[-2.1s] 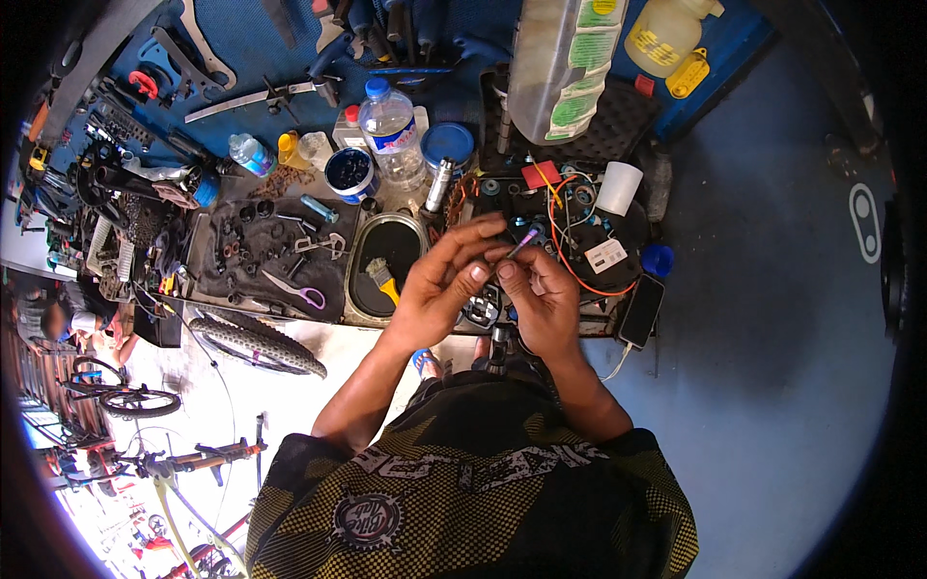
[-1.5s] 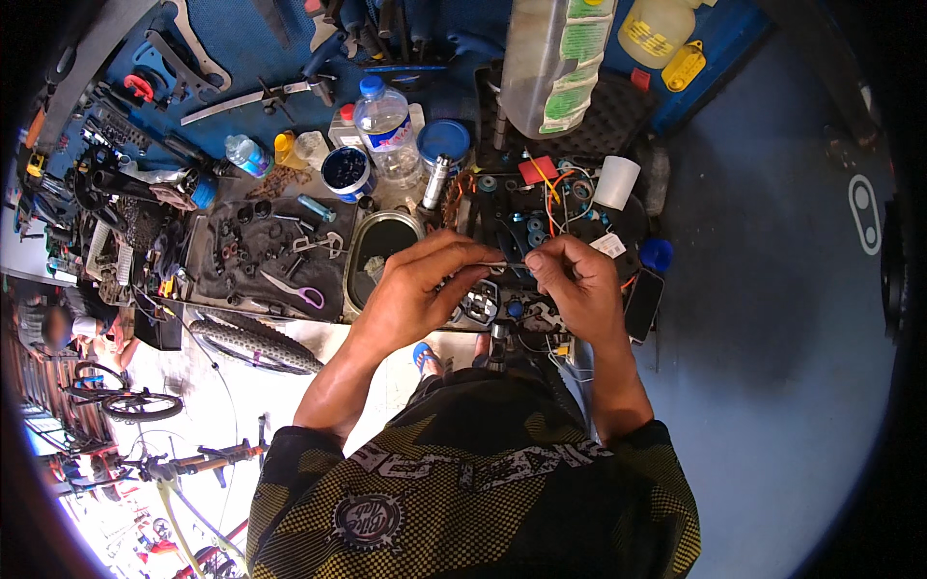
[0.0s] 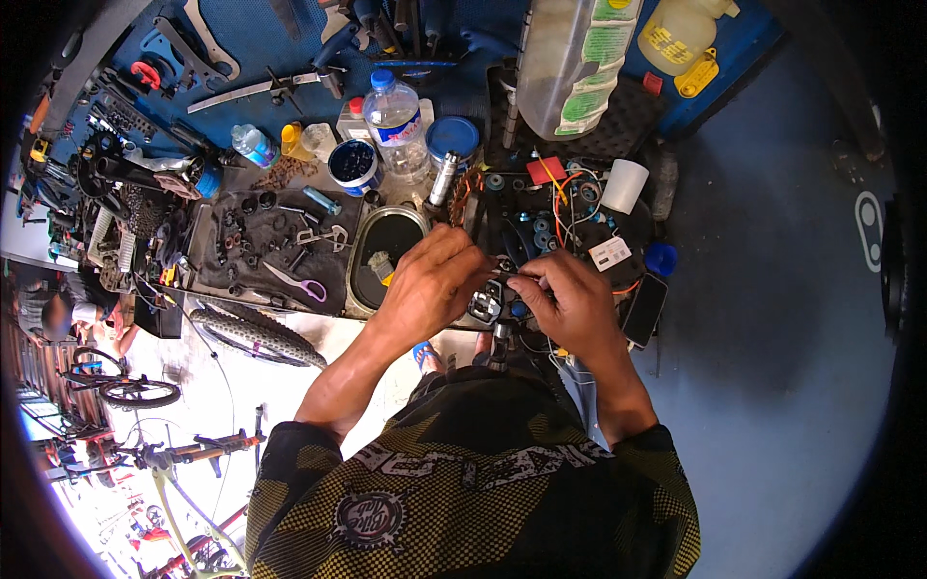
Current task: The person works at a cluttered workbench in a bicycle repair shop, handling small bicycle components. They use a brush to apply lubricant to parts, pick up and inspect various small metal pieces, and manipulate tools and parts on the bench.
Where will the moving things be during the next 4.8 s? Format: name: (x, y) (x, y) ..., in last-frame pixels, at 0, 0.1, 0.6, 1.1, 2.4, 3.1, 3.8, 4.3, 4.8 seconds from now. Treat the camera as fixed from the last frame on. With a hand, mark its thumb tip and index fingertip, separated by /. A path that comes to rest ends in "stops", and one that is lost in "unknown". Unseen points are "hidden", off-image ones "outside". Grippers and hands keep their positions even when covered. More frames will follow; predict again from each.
thin purple metal pin: (501, 278) (500, 278) (496, 291) (497, 294) hidden (486, 318) (473, 307) (461, 296) (452, 296)
left hand: (478, 277)/(481, 268) (478, 278)/(480, 270) (486, 300)/(484, 284) (487, 312)/(487, 286) (495, 311)/(492, 300) (496, 321)/(490, 309) (485, 317)/(476, 308) (469, 302)/(463, 290) (458, 304)/(450, 293)
right hand: (514, 280)/(528, 273) (515, 277)/(528, 272) (507, 290)/(520, 279) (505, 296)/(519, 293) (508, 300)/(520, 302) (611, 211)/(607, 182) (580, 205)/(595, 187) unknown

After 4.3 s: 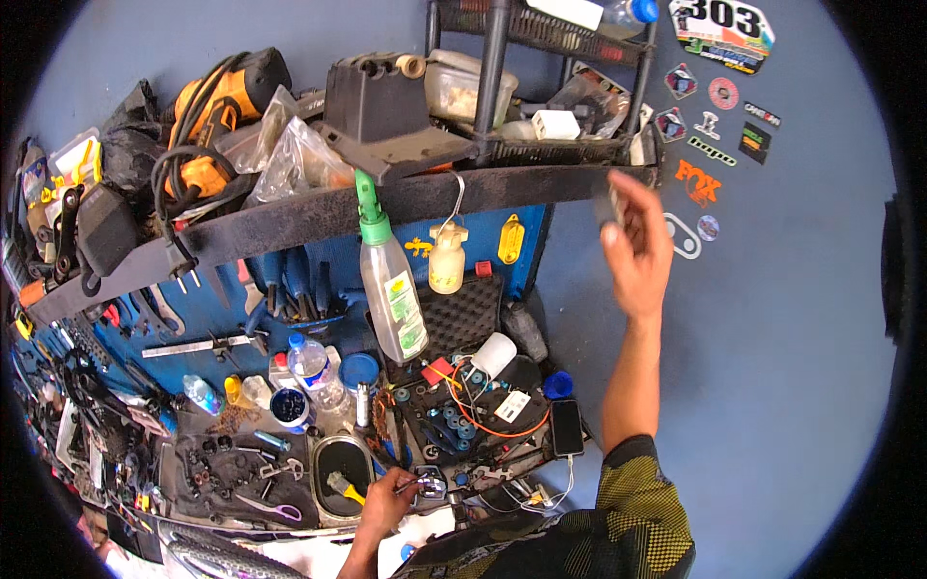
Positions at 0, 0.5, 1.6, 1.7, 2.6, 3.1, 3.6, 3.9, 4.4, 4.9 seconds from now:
thin purple metal pin: (410, 485) (404, 488) (386, 492) (387, 491) (397, 496) (402, 501) stops
small round grey part: (607, 207) outside (580, 86) (580, 88) hidden hidden hidden hidden hidden hidden
red packet with yellow strip: (437, 372) (437, 372) (437, 372) (437, 372) (437, 372) (437, 372) (437, 372) (433, 378) (471, 326) (463, 342)
left hand: (418, 487)/(410, 480) (412, 492)/(402, 486) (396, 495)/(386, 489) (396, 495)/(386, 488) (403, 498)/(394, 493) (410, 502)/(402, 497) stops
right hand: (598, 226)/(610, 181) outside (575, 87)/(590, 79) (573, 88)/(588, 83) (479, 365)/(484, 360) (494, 384)/(489, 373) (450, 354)/(441, 352) (438, 378)/(434, 365) (478, 327)/(478, 317) (473, 331)/(464, 326)

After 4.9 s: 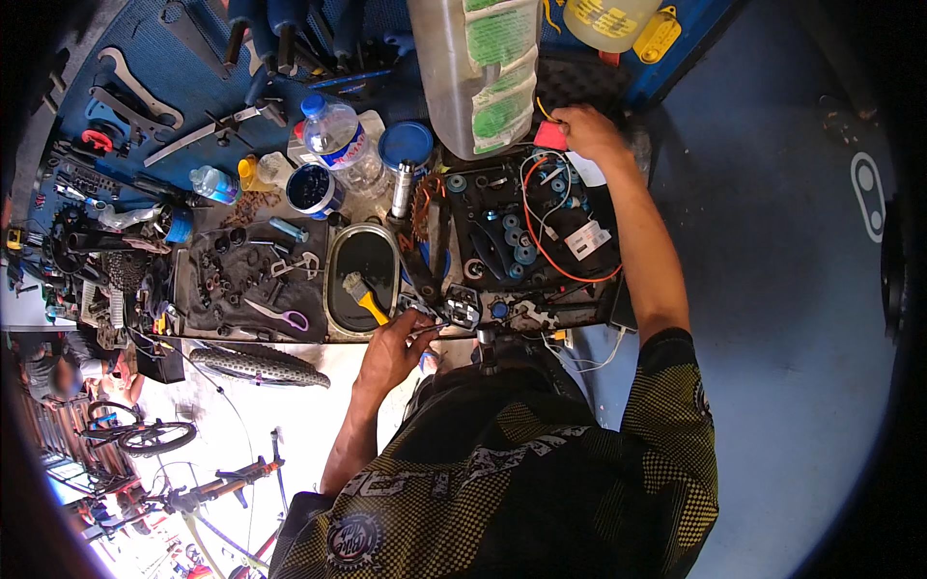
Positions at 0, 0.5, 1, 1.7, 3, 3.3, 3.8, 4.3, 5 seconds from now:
thin purple metal pin: (426, 330) (428, 332) (428, 333) (430, 331) (413, 347) (414, 346) (430, 338) stops
red packet with yellow strip: (552, 136) (545, 122) (559, 137) (566, 150) stops
left hand: (433, 333)/(426, 323) (435, 335)/(427, 326) (434, 339)/(425, 328) (439, 336)/(432, 324) (420, 352)/(413, 342) (415, 353)/(410, 343) (429, 345)/(426, 334) stops
right hand: (567, 127)/(558, 116) (565, 121)/(551, 106) (570, 127)/(567, 117) (480, 255)/(480, 217) (525, 212)/(528, 193) (569, 239)/(568, 225) (547, 307)/(548, 292) (546, 333)/(538, 317) (541, 311)/(548, 293)

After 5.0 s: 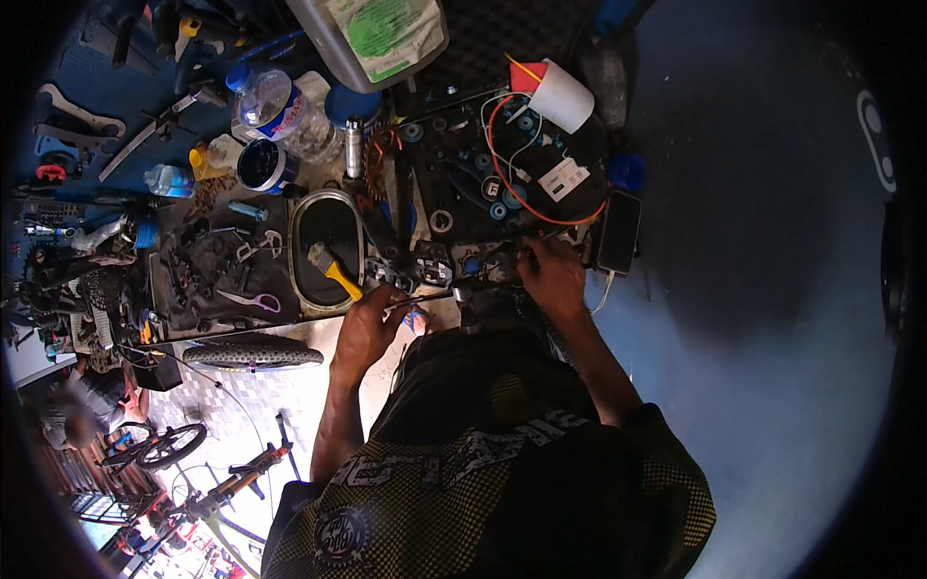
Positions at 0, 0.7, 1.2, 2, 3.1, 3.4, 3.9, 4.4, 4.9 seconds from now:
thin purple metal pin: (410, 301) (409, 297) (403, 303) (396, 307) (391, 312) (395, 310) (398, 307) stops
orange cable loop with white label: (523, 204) (523, 204) (523, 204) (523, 204) (555, 195) (583, 176) stops
right hand: (520, 259)/(526, 239) (505, 215)/(502, 190) (461, 189)/(476, 161) (500, 78)/(479, 59) (526, 137)/(526, 122) (475, 167)/(472, 146) (506, 177)/(499, 168) (490, 205)/(491, 201) (492, 185)/(491, 183)

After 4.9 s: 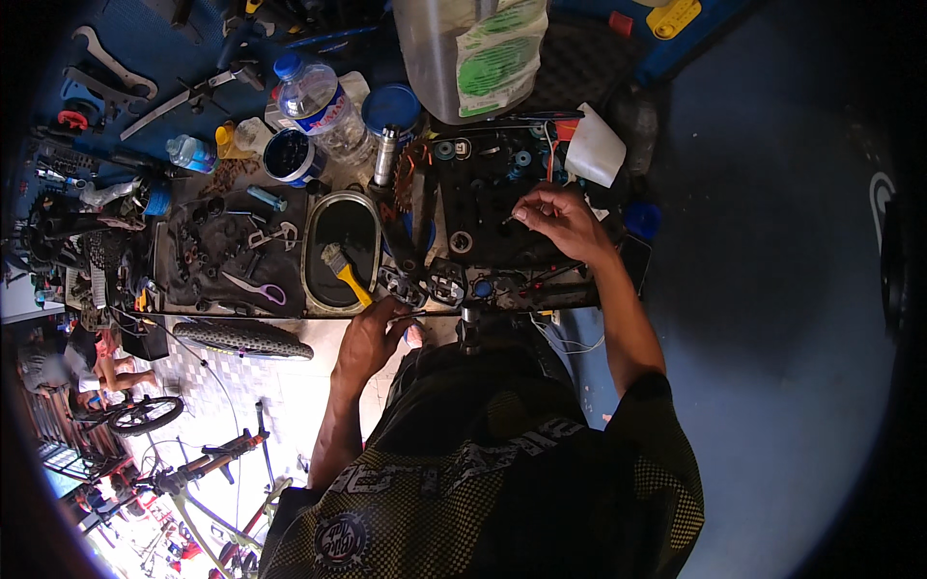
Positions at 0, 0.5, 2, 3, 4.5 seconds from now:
orange cable loop with white label: (552, 174) (555, 211) (616, 202) stops
right hand: (516, 215)/(515, 212) (553, 221)/(561, 216) (543, 231)/(540, 210) (568, 178)/(573, 161) (551, 164)/(542, 157)

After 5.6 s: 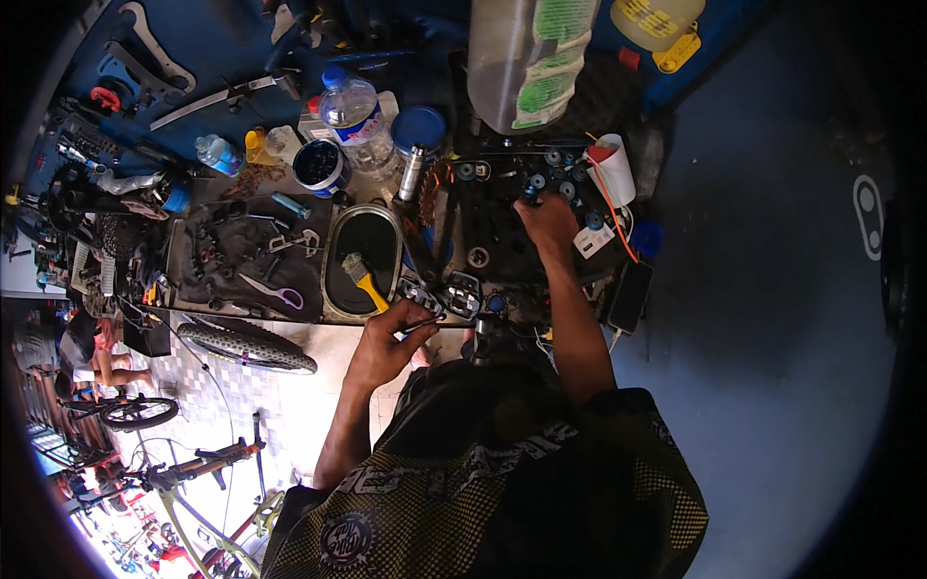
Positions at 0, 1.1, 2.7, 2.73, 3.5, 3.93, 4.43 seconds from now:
thin purple metal pin: (420, 324) (327, 318) hidden hidden (184, 338) stops
metal bearing press tool with blue adapter: (533, 191) (357, 339) (281, 359) (279, 360) (203, 343) stops
left hand: (432, 331)/(425, 320) (365, 342)/(349, 326) (219, 259)/(218, 256) (217, 257)/(216, 253) (198, 345)/(198, 339) (198, 350)/(196, 345) (202, 355)/(196, 340)
right hand: (518, 201)/(539, 201) (358, 349)/(344, 328) (288, 370)/(279, 346) (286, 370)/(276, 346) (199, 357)/(185, 332) stops

